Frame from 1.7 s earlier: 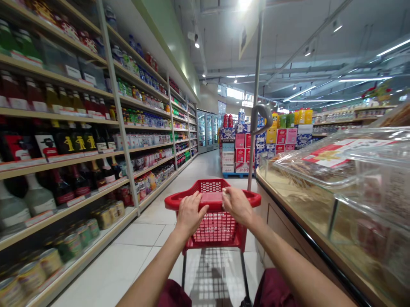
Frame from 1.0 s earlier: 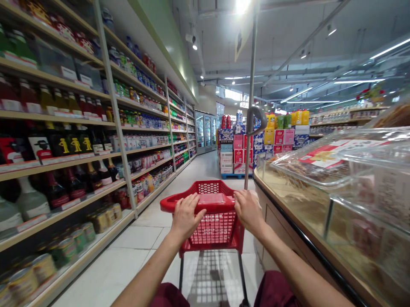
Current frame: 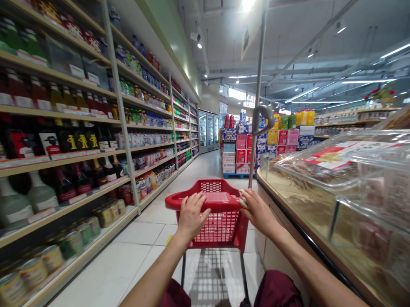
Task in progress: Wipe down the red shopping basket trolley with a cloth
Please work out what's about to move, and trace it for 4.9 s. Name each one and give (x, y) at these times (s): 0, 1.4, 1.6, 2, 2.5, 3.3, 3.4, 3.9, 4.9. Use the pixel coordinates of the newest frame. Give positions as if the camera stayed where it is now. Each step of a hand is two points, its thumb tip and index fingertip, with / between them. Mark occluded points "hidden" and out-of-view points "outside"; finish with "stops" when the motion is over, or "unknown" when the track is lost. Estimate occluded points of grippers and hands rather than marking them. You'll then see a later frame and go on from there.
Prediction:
small whitish cloth: (243, 201) (244, 192) (245, 194) (249, 194) (238, 194) (252, 192) (238, 194) (226, 193) (221, 194)
right hand: (244, 207)/(239, 194) (251, 193)/(244, 192) (248, 197)/(240, 192) (250, 197)/(242, 191) (240, 198)/(233, 189) (252, 196)/(245, 188) (242, 199)/(235, 190) (230, 202)/(223, 193) (227, 203)/(219, 193)

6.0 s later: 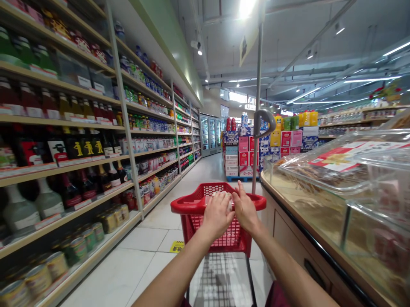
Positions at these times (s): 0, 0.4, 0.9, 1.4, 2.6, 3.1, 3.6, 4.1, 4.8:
small whitish cloth: (229, 203) (216, 200) (217, 203) (214, 202) (210, 215) (204, 214) (206, 214) (202, 213) (230, 209)
left hand: (229, 209)/(227, 194) (218, 207)/(219, 196) (215, 206)/(217, 198) (213, 206)/(216, 198) (212, 208)/(215, 198) (208, 206)/(210, 198) (212, 206)/(213, 197) (208, 205)/(209, 196) (225, 207)/(224, 197)
right hand: (233, 196)/(232, 184) (235, 203)/(232, 192) (230, 207)/(230, 193) (230, 209)/(230, 193) (235, 210)/(234, 193) (237, 209)/(237, 193) stops

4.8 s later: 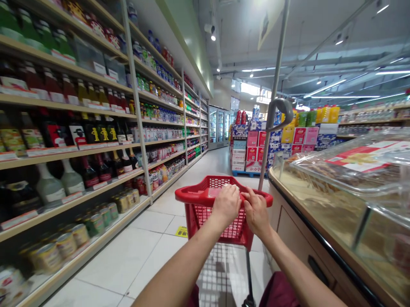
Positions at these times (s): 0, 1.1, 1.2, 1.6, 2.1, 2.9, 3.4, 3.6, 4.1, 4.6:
small whitish cloth: (238, 200) (212, 205) (202, 205) (223, 203) (209, 203) (225, 203) (227, 203) (237, 196) (258, 194) (242, 197)
left hand: (233, 197)/(233, 188) (209, 195)/(211, 190) (202, 194)/(205, 189) (221, 193)/(222, 188) (206, 195)/(208, 189) (225, 194)/(226, 188) (228, 193)/(227, 185) (235, 191)/(233, 179) (216, 197)/(216, 191) (220, 201)/(217, 190)
right hand: (246, 200)/(246, 186) (253, 199)/(251, 185) (254, 199)/(251, 185) (253, 199)/(250, 186) (253, 200)/(250, 187) (249, 202)/(247, 188) (249, 202)/(247, 187) (244, 199)/(243, 185) (257, 193)/(253, 194) (248, 201)/(240, 190)

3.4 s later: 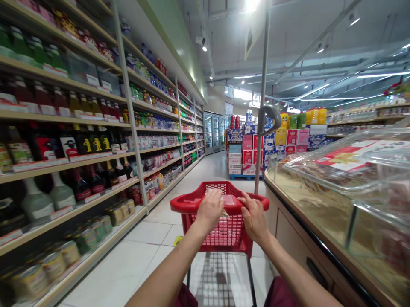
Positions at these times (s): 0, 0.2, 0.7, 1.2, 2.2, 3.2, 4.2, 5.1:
small whitish cloth: (223, 209) (232, 202) (252, 198) (237, 202) (243, 192) (243, 201) (246, 203) (237, 211)
left hand: (223, 199)/(222, 190) (230, 196)/(227, 184) (211, 203)/(212, 197) (215, 207)/(212, 196) (212, 207)/(207, 199) (245, 218)/(235, 207) (229, 221)/(224, 210) (218, 241)/(216, 218)
right hand: (244, 206)/(241, 192) (239, 204)/(237, 190) (252, 197)/(248, 198) (243, 205)/(235, 195) (248, 202)/(238, 191) (252, 206)/(241, 199) (255, 213)/(244, 203) (247, 216)/(238, 210)

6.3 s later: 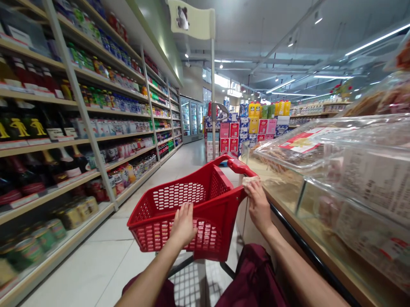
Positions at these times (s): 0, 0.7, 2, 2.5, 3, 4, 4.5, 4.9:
small whitish cloth: (249, 182) (232, 216) (234, 199) (229, 193) (226, 192) (210, 198) (242, 180) (212, 196)
left hand: (193, 229)/(191, 206) (192, 228)/(191, 206) (195, 232)/(199, 208) (195, 233)/(199, 208) (193, 231)/(196, 208) (184, 236)/(185, 210) stops
right hand: (250, 203)/(243, 192) (243, 223)/(233, 213) (239, 212)/(228, 203) (234, 201)/(222, 195) (229, 198)/(219, 194) (214, 201)/(208, 198) (242, 187)/(236, 184) (220, 201)/(211, 197)

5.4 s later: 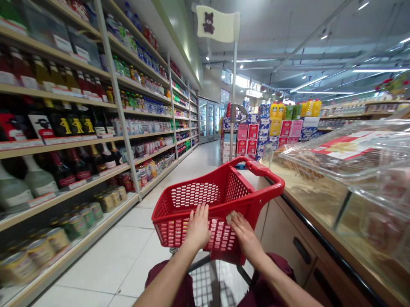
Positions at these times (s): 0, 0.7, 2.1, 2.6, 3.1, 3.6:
small whitish cloth: (231, 218) (207, 210) (206, 219) (224, 227) (240, 218) (253, 193)
right hand: (236, 230)/(227, 221) (213, 229)/(204, 220) (209, 237)/(200, 228) (226, 238)/(217, 227) (245, 231)/(235, 219) (255, 216)/(245, 203)

